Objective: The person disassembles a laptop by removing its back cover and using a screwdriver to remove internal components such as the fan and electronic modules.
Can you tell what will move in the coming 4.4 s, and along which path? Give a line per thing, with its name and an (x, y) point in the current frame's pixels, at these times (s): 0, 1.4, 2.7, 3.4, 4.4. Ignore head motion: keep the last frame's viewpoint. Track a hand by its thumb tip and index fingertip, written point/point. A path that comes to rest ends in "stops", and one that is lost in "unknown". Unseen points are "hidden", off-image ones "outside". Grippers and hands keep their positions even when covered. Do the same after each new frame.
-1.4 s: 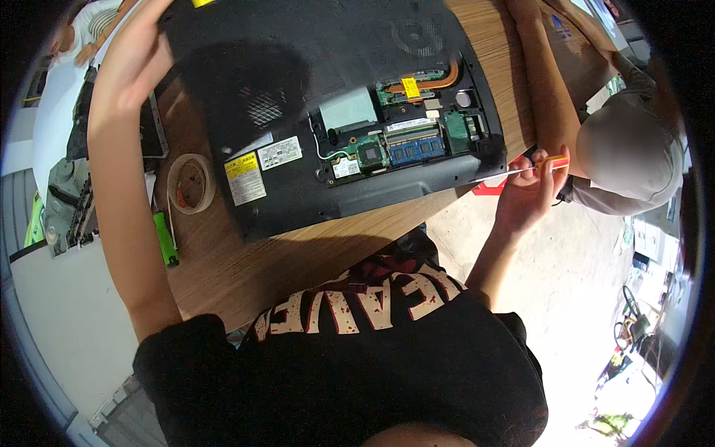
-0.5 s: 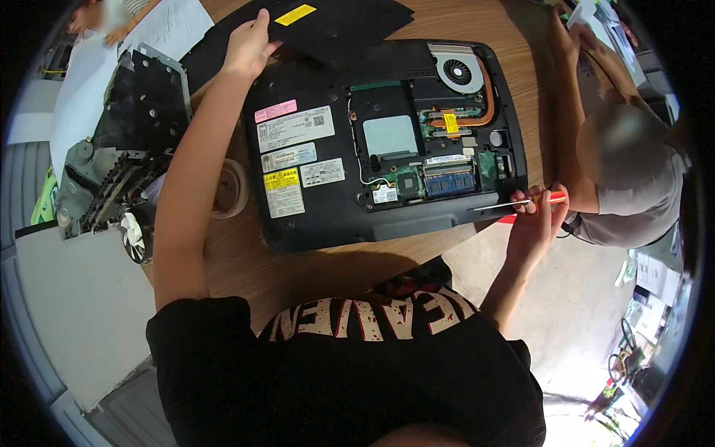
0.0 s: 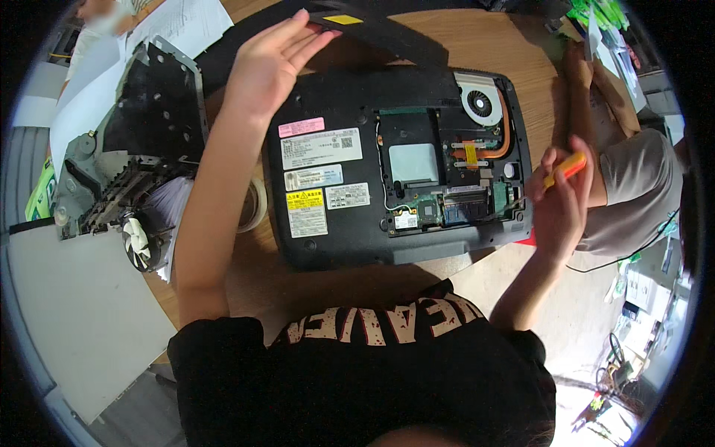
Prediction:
laptop back cover, black with silver inner side: (363, 29) (416, 91) (317, 57) (313, 86) (313, 86)
screwdriver with orange-red handle: (544, 184) (593, 107) (502, 96) (443, 87) (394, 108)
left hand: (297, 18)/(311, 21) (91, 57)/(107, 8) (259, 68)/(269, 70) (239, 117)/(276, 114) (385, 123)/(386, 110)
right hand: (561, 169)/(572, 133) (563, 94)/(532, 74) (533, 69)/(522, 76) (482, 36)/(476, 89) (401, 67)/(372, 68)

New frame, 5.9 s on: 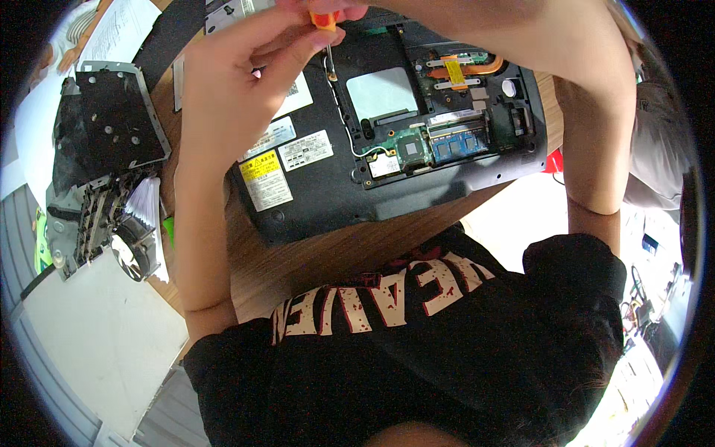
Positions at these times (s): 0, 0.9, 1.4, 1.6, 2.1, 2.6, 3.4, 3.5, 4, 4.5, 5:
screwdriver with orange-red handle: (325, 25) (313, 22) (317, 31) (313, 23) (314, 17) (314, 45) hidden hidden hidden hidden hidden
left hand: (308, 44)/(316, 20) (324, 43)/(336, 18) (281, 35)/(295, 17) (325, 19)/(332, 6) (327, 39)/(336, 17) (302, 30)/(307, 22) (283, 223)/(291, 201) (287, 231)/(295, 210) (273, 234)/(277, 216) (256, 258)/(258, 241) (301, 260)/(310, 239)
right hand: (374, 3)/outside (327, 7)/outside (352, 7)/outside (313, 5)/outside outside outside (126, 327)/(123, 320) (137, 325)/(131, 320) (217, 332)/(209, 324) (336, 363)/(333, 349) (382, 267)/(392, 229)

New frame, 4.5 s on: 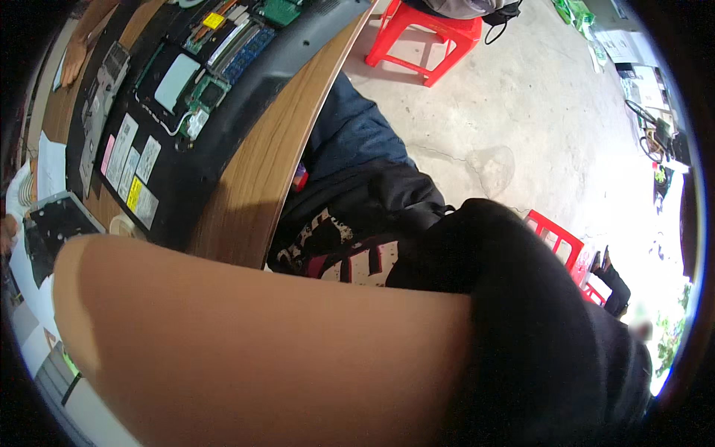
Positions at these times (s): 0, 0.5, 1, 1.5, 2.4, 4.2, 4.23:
screwdriver with orange-red handle: hidden hidden outside outside outside (199, 107) (200, 106)
left hand: (171, 273)/(166, 257) (170, 244)/(170, 222) (118, 169)/(126, 156) (100, 216)/(104, 200) (169, 198)/(162, 185) (163, 199)/(161, 184) (163, 199)/(161, 183)
right hand: (235, 343)/(218, 324) (147, 186)/(138, 149) outside outside unknown

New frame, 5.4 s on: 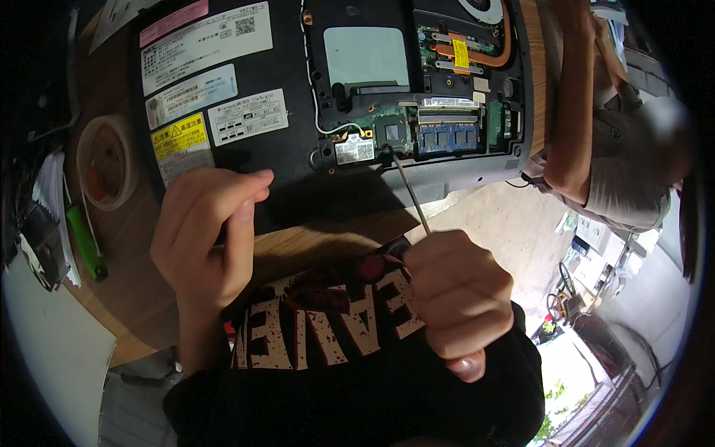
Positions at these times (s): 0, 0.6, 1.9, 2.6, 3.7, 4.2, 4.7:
screwdriver with orange-red handle: (433, 246) (436, 240) (443, 227) hidden (531, 86) (574, 88) (598, 98)
left hand: (241, 192)/(261, 178) (236, 194)/(253, 177) (233, 193)/(253, 174) (396, 195)/(396, 111) (372, 173)/(374, 133) (374, 175)/(376, 151) (379, 171)/(377, 156)
right hand: (450, 345)/(447, 317) (466, 342)/(450, 313) (467, 328)/(462, 310) (547, 348)/(518, 310) (514, 102)/(536, 97) (586, 91)/(593, 100) (636, 105)/(614, 106)

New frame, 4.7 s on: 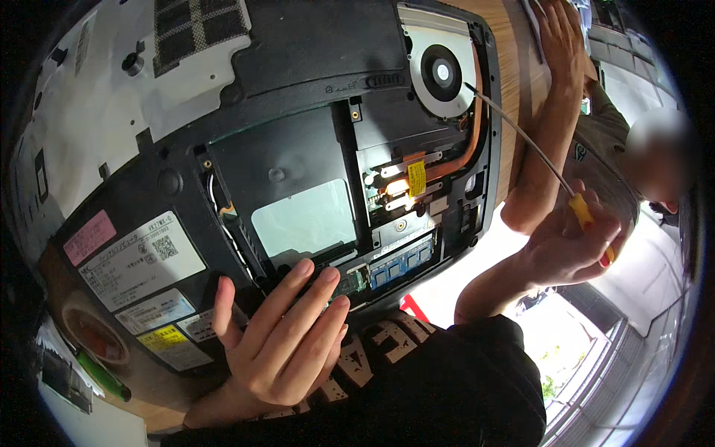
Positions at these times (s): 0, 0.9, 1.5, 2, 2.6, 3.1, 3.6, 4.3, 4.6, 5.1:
screwdriver with orange-red handle: (574, 198) (588, 217) (573, 162) (602, 225) (579, 161) (586, 187) (581, 157) (593, 190) (588, 164) (584, 153)
left hand: (337, 328)/(333, 304) (332, 325)/(336, 310) (328, 339)/(326, 315) (329, 336)/(327, 317) (332, 336)/(332, 314) (334, 332)/(331, 313) (334, 331)/(336, 312) (323, 338)/(326, 323) stops
right hand: (617, 216)/(591, 207) (628, 226)/(611, 237) (627, 166)/(594, 171) (641, 205)/(623, 210) (620, 169)/(606, 175) (628, 169)/(608, 185) (625, 166)/(610, 162) (618, 178)/(614, 171) (609, 154)/(622, 156) (622, 157)/(615, 152)

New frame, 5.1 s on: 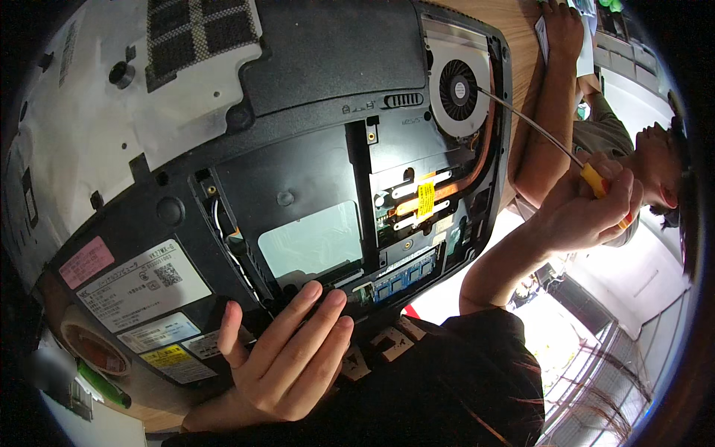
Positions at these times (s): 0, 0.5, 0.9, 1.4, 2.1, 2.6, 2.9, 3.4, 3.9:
screwdriver with orange-red handle: (584, 168) (592, 168) (586, 159) (605, 186) (586, 161) (580, 111) (590, 87) (568, 131) (591, 90)
left hand: (337, 337)/(342, 326) (336, 336)/(340, 324) (339, 332)/(347, 323) (338, 333)/(341, 325) (336, 336)/(342, 325) (345, 297)/(354, 287) (314, 307)/(328, 298) (315, 290)/(328, 275) (314, 291)/(324, 280)
right hand: (619, 174)/(613, 169) (605, 155)/(628, 170) (627, 167)/(614, 158) (630, 180)/(620, 185) (619, 155)/(604, 165) (594, 112)/(585, 98) (615, 79)/(599, 64) (586, 102)/(588, 107) (593, 82)/(598, 87)

